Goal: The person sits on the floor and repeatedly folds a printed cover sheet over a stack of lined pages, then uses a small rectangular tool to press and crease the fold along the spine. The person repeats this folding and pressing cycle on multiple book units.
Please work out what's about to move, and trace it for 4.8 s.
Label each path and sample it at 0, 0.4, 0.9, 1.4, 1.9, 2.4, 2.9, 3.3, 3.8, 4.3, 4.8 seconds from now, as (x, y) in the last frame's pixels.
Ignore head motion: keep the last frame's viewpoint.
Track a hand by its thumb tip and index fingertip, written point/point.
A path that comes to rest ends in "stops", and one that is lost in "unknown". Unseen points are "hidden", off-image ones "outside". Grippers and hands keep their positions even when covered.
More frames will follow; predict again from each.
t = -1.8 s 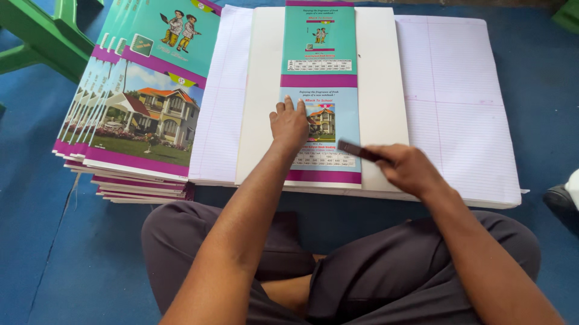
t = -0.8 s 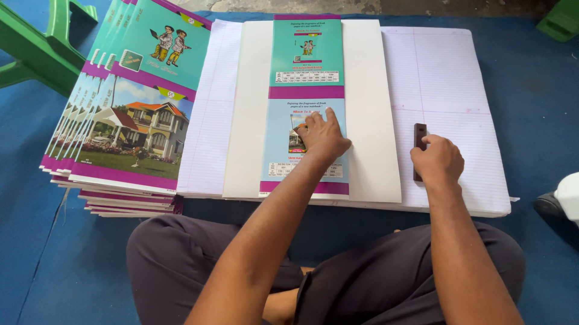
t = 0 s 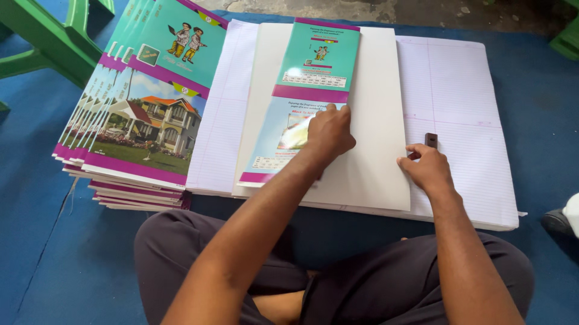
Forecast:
printed cover sheet with pages: (308, 101) (295, 84) (254, 89) (207, 84) (173, 88) (161, 88) stops
printed cover sheet with pages: (366, 116) (366, 116) (366, 116) (366, 116) (366, 116) (366, 116) (366, 116) (320, 109) (323, 107) (325, 107) (335, 113)
left hand: (340, 134)/(342, 121) (315, 111)/(312, 108) (244, 79)/(245, 61) (174, 77)/(174, 43) (139, 89)/(132, 66) (184, 102)/(180, 84) (263, 140)/(242, 119) (263, 139)/(241, 119) (263, 139)/(241, 119) (241, 123)/(234, 117) (264, 136)/(252, 116)
right hand: (399, 161)/(409, 150) (399, 161)/(409, 149) (398, 162)/(409, 149) (398, 163)/(409, 151) (398, 162)/(410, 151) (397, 162)/(409, 152) (390, 156)/(412, 146) (387, 159)/(401, 149) (394, 152)/(404, 137) (404, 145)/(407, 131) (412, 146)/(419, 128)

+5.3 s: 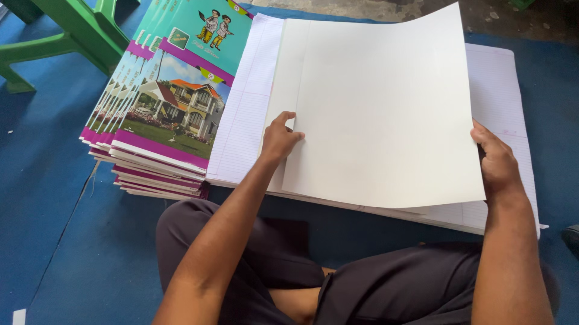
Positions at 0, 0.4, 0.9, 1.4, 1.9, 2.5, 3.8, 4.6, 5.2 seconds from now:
printed cover sheet with pages: (382, 113) (371, 113) (376, 102) (355, 99) (348, 95) (349, 96) (347, 105) stops
left hand: (302, 136)/(292, 115) (308, 140)/(299, 120) (306, 138)/(301, 129) (324, 104)/(317, 117) (325, 108)/(317, 122) (323, 109)/(315, 124) (304, 113)/(301, 111) (312, 106)/(312, 106) (325, 114)/(328, 106)
right hand: (475, 129)/(461, 117) (435, 127)/(431, 106) (356, 140)/(357, 119) (322, 147)/(323, 125) (327, 122)/(331, 109) (353, 89)/(369, 66) (345, 104)/(360, 79) (342, 107)/(358, 83) (343, 109)/(357, 89)

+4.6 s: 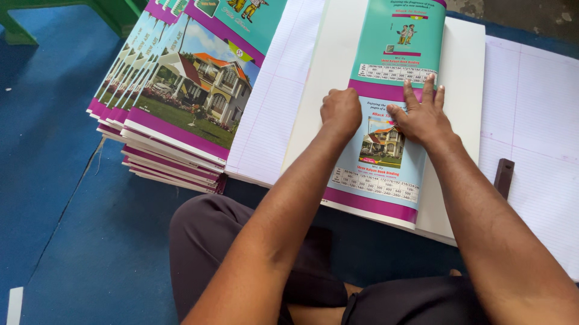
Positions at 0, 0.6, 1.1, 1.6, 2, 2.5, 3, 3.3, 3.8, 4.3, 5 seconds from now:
dark rectangular creasing tool: (502, 182) (502, 182) (502, 182) (502, 182) (502, 182) (504, 191) (510, 154) (459, 131) (434, 136) (434, 124) (437, 80)
left hand: (352, 102)/(350, 101) (364, 112)/(369, 104) (372, 109)/(373, 101) (372, 114)/(375, 97) (376, 119)/(372, 100) (377, 132)/(370, 106) (377, 133)/(375, 95) (377, 132)/(376, 93) stops
right hand: (386, 107)/(406, 81) (387, 110)/(404, 88) (388, 111)/(405, 88) (443, 117)/(456, 96) (489, 152)/(510, 146) (489, 189)/(505, 193) (498, 156)/(506, 138) (454, 140)/(446, 124) (440, 145)/(417, 135) (435, 140)/(416, 129) (432, 94)/(425, 91)

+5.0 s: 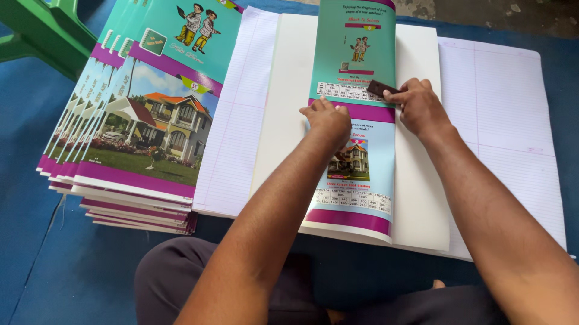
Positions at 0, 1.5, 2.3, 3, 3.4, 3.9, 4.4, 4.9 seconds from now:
dark rectangular creasing tool: (389, 94) (389, 32) (390, 19) (392, 49) (389, 77) (390, 109) (388, 122) (385, 122)
right hand: (392, 104)/(385, 101) (389, 41)/(389, 38) (392, 34)/(393, 26) (402, 62)/(394, 49) (395, 90)/(387, 78) (396, 112)/(382, 101) (392, 121)/(381, 111) (392, 120)/(380, 110)

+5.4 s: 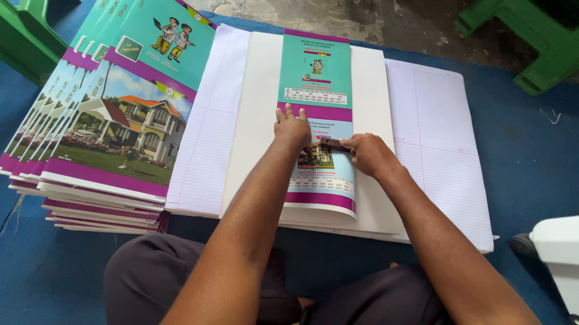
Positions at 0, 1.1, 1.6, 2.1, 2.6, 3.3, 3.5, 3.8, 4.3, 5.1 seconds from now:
dark rectangular creasing tool: (342, 146) (344, 202) (345, 217) (347, 224) (411, 176) (418, 177) stops
printed cover sheet with pages: (315, 122) (314, 123) (315, 122) (313, 122) (313, 124) (315, 124) (316, 123) (311, 124) (293, 120) (238, 95)
left hand: (304, 139)/(301, 106) (310, 147)/(300, 108) (310, 145)/(300, 112) (309, 145)/(300, 113) (311, 138)/(309, 125) (353, 165)/(335, 128) (353, 162)/(335, 128) (347, 164)/(332, 127) (322, 149)/(323, 140) (214, 88)/(216, 78)
right hand: (352, 155)/(339, 141) (359, 204)/(341, 196) (358, 216)/(342, 210) (361, 227)/(345, 217) (410, 186)/(410, 171) (388, 174)/(394, 178) (382, 180)/(388, 189) (381, 179)/(388, 184) (381, 179)/(391, 181) (382, 179)/(392, 174)

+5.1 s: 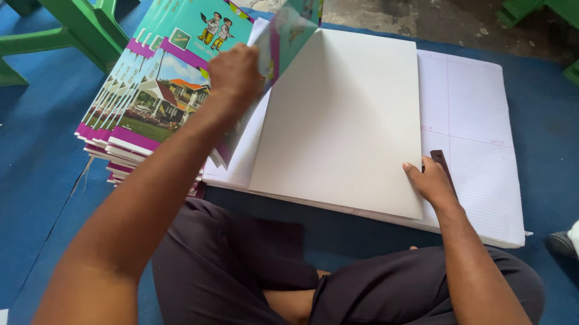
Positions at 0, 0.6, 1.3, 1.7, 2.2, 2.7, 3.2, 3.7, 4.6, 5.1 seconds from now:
printed cover sheet with pages: (271, 77) (200, 83) (187, 78) stops
printed cover sheet with pages: (344, 119) (344, 119) (344, 119) (342, 114) (346, 115) (351, 112) (362, 120) (378, 118) (369, 109) (352, 101)
left hand: (251, 70)/(253, 61) (176, 71)/(179, 52) (242, 107)/(239, 97) (297, 138)/(270, 113) (295, 139)/(268, 114) (271, 113)/(261, 114) (288, 131)/(278, 120) (299, 135)/(291, 124) (302, 133)/(310, 121) (321, 103)/(310, 126)
right hand: (406, 165)/(417, 161) (405, 165)/(426, 159) (409, 161)/(428, 155) (411, 162)/(415, 157) (414, 159)/(421, 146) (424, 152)/(424, 141) (442, 154)/(445, 141) (465, 128)/(450, 115) (355, 137)/(354, 115) (325, 146)/(325, 125)

